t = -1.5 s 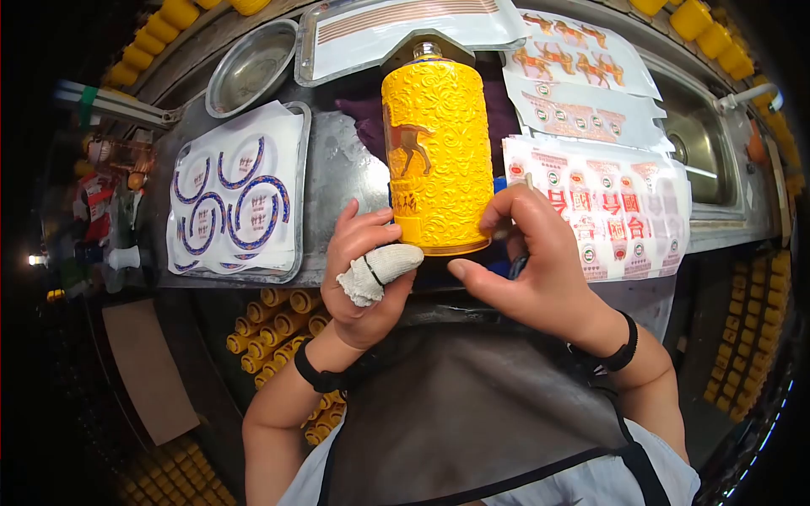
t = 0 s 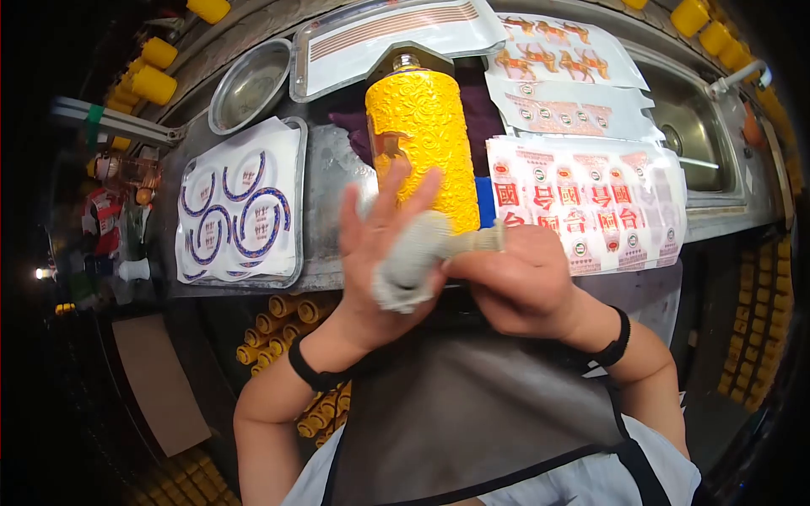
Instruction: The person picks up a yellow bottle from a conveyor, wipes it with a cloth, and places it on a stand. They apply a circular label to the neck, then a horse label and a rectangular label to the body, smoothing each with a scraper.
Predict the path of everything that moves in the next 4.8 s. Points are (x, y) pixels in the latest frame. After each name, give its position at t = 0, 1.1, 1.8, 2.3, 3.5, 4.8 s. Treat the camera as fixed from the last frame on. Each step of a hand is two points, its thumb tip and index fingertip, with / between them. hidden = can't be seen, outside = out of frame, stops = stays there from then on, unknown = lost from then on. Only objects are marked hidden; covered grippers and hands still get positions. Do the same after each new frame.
blue scraper: hidden hidden hidden hidden (648, 221) (693, 168)
red Chinese character label: (624, 202) (624, 202) (624, 202) (624, 202) (628, 202) (671, 141)
left hand: (439, 249)/(445, 210) (442, 245)/(405, 171) (440, 244)/(388, 173) (444, 244)/(386, 172) (454, 244)/(397, 170) (445, 249)/(384, 177)
right hand: (476, 280)/(456, 268) (491, 276)/(479, 266) (624, 220)/(622, 206) (661, 189)/(654, 172) (632, 179)/(631, 176) (681, 139)/(684, 142)

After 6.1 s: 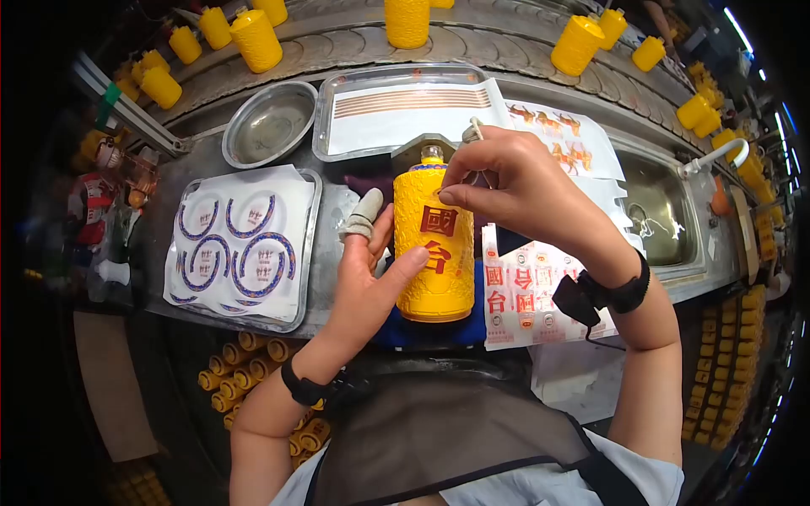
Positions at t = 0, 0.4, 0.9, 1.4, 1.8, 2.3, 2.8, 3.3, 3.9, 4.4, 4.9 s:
right hand: (447, 196)/(454, 183) (440, 182)/(447, 172) (469, 226)/(479, 207) (459, 241)/(476, 206) (459, 245)/(461, 183) (443, 247)/(438, 186) (457, 228)/(457, 180) (448, 206)/(466, 178) (448, 209)/(465, 179) (446, 189)/(464, 175) (446, 190)/(465, 176)

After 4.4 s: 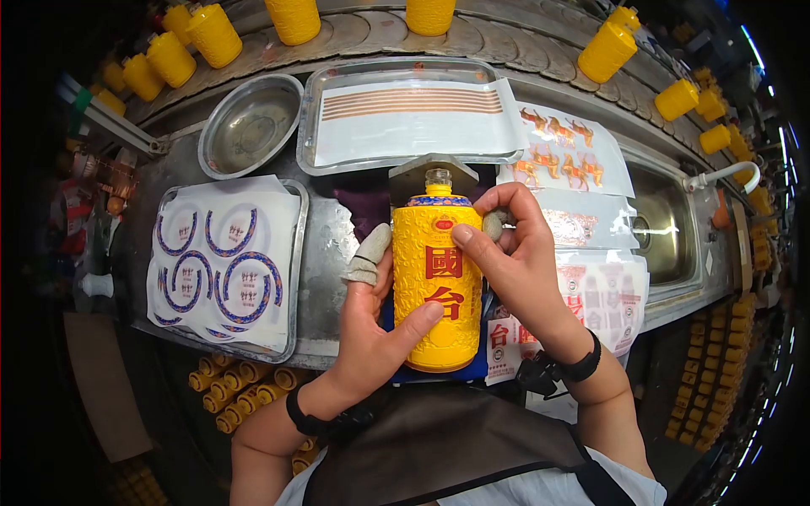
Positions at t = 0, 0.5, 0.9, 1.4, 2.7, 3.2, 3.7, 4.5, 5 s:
left hand: (437, 305)/(391, 232) (437, 305)/(391, 232) (419, 264)/(373, 209) (438, 221)/(392, 189) (431, 306)/(387, 246) stops
right hand: (457, 230)/(478, 210) (457, 231)/(478, 211) (467, 219)/(480, 210) (455, 217)/(482, 212) (456, 303)/(487, 234) (460, 299)/(486, 233) (460, 300)/(486, 233) (473, 281)/(488, 225) (471, 302)/(488, 230)

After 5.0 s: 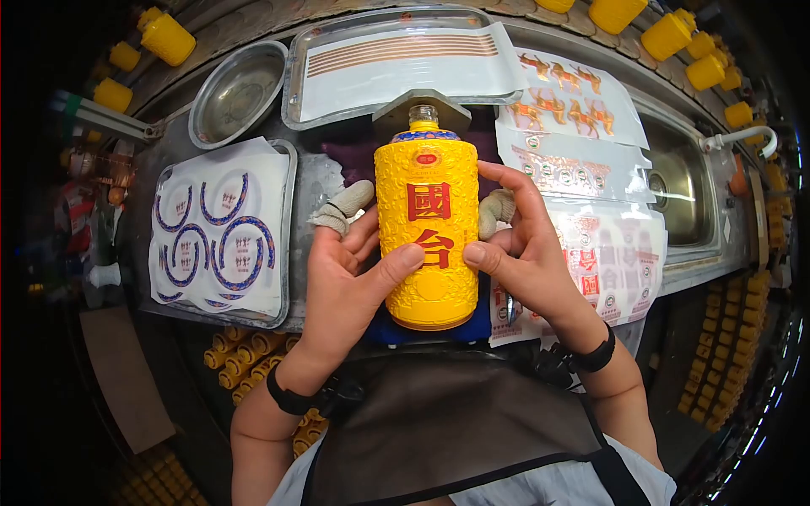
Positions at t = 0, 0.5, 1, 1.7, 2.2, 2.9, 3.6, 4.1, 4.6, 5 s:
blue scraper: hidden hidden hidden (522, 242) (475, 245) (487, 97) (430, 279) (421, 276) (516, 250) (513, 251)
left hand: (419, 252)/(372, 191) (408, 238)/(364, 184) (410, 189)/(377, 158) (412, 224)/(380, 180) (419, 262)/(372, 195) (423, 264)/(374, 190) (389, 261)/(363, 207) (380, 255)/(365, 206) (411, 258)/(370, 205) (416, 260)/(373, 204)
right hand: (464, 249)/(482, 170) (471, 230)/(484, 166) (446, 193)/(476, 146) (479, 170)/(488, 153) (464, 258)/(465, 221) (470, 104)/(477, 73) (453, 309)/(440, 306) (449, 311)/(435, 296) (513, 229)/(535, 217) (510, 230)/(536, 219)

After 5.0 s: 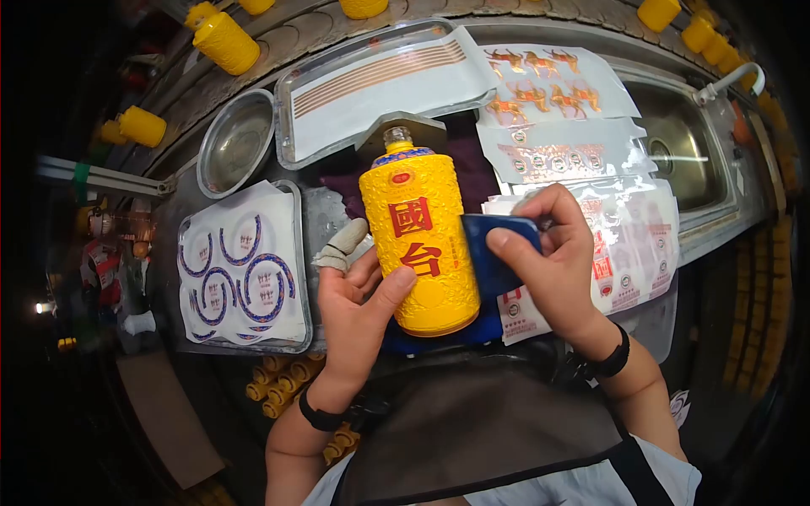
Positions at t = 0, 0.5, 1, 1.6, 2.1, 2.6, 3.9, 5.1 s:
blue scraper: (499, 249) (512, 240) (507, 259) (482, 263) (482, 262) (488, 264) (482, 264) (475, 268)
left hand: (409, 273)/(367, 227) (439, 287)/(431, 235) (451, 313)/(459, 272) (399, 314)/(395, 269) (399, 317)/(397, 274) (431, 301)/(430, 255) (384, 277)/(374, 231) (398, 258)/(405, 214)
right hand: (492, 230)/(516, 214) (505, 224)/(527, 212) (503, 245)/(527, 225) (473, 254)/(500, 231) (474, 252)/(498, 230) (477, 252)/(501, 231) (475, 252)/(499, 231) (466, 266)/(486, 238)

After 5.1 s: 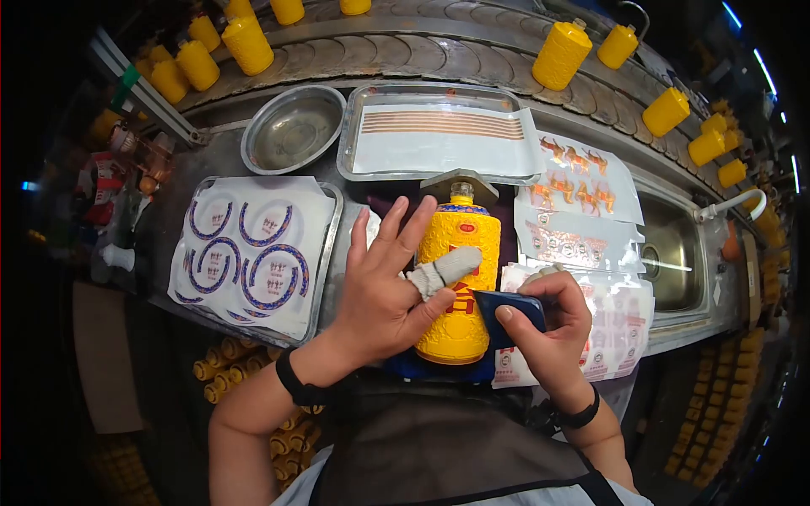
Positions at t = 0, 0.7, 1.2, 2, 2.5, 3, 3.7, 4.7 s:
blue scraper: (508, 315) (516, 197) (461, 272) (523, 308) (522, 312) (596, 299) hidden (637, 263)
small round emblem label: hidden hidden hidden hidden hidden (587, 250) (582, 247) (629, 232)
left hand: (450, 292)/(464, 258) (401, 275)/(408, 234) (410, 289)/(412, 249) (447, 301)/(420, 243) (442, 302)/(418, 247) (412, 296)/(399, 250) (398, 290)/(392, 250) (403, 300)/(402, 265)
right hand: (501, 312)/(522, 294) (498, 195)/(508, 180) (473, 306)/(471, 288) (525, 298)/(539, 286) (524, 299)/(537, 290) (588, 254)/(584, 247) (600, 242)/(590, 232) (641, 234)/(643, 236)

